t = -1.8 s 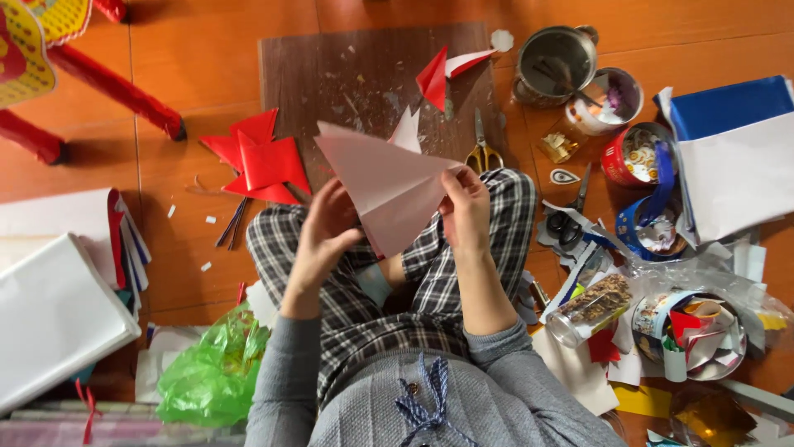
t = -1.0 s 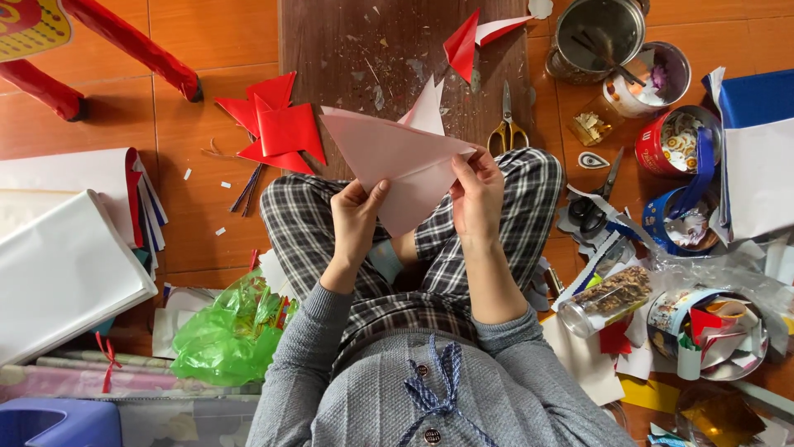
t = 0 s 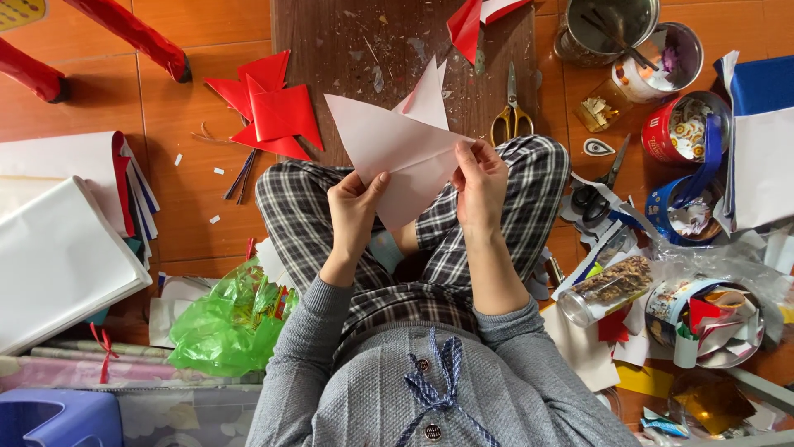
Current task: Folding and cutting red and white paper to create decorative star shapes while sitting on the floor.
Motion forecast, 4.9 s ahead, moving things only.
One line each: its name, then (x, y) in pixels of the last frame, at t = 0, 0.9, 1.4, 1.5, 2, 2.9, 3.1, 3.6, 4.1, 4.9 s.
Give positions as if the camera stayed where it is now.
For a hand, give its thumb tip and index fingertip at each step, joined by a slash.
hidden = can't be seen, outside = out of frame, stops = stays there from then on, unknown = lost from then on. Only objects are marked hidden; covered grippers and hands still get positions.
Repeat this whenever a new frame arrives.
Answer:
red and white paper sheet: (397, 156) (396, 237) (388, 227) (387, 229) (382, 240) (385, 214) (399, 212) (415, 198) (415, 195) (380, 176)
left hand: (390, 169)/(389, 175) (365, 219)/(372, 224) (356, 214)/(369, 217) (377, 205)/(387, 192) (399, 206)/(405, 198) (391, 182)/(394, 181) (394, 186)/(399, 184) (382, 197)/(389, 192) (375, 193)/(382, 190) (373, 186)/(384, 178)
right hand: (458, 143)/(458, 145) (462, 198)/(460, 200) (446, 191)/(440, 204) (441, 195)/(433, 207) (434, 204)/(411, 204) (425, 166)/(420, 156) (408, 171)/(412, 169) (440, 152)/(442, 155) (445, 151)/(448, 156) outside

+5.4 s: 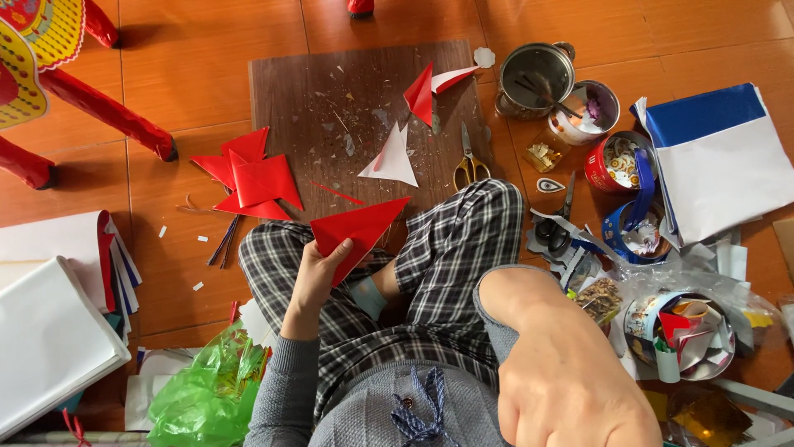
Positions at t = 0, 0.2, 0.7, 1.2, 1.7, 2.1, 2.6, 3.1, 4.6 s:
red and white paper sheet: (354, 232) (354, 232) (364, 249) (364, 263) (379, 267) (383, 265) (388, 265) (388, 269) (368, 256)
left hand: (363, 232)/(364, 239) (361, 234)/(363, 243) (366, 256)/(366, 261) (359, 261)/(360, 240) (379, 248)/(382, 243) (380, 239)/(382, 238) (384, 244)/(388, 241) (387, 247)/(389, 243) (361, 252)/(359, 246)
right hand: outside (633, 442)/outside (399, 243)/(399, 233) (406, 241)/(404, 238) (390, 236)/(391, 233) (415, 217)/(409, 218) (395, 227)/(401, 229) (398, 224)/(401, 227) (400, 228)/(401, 223)

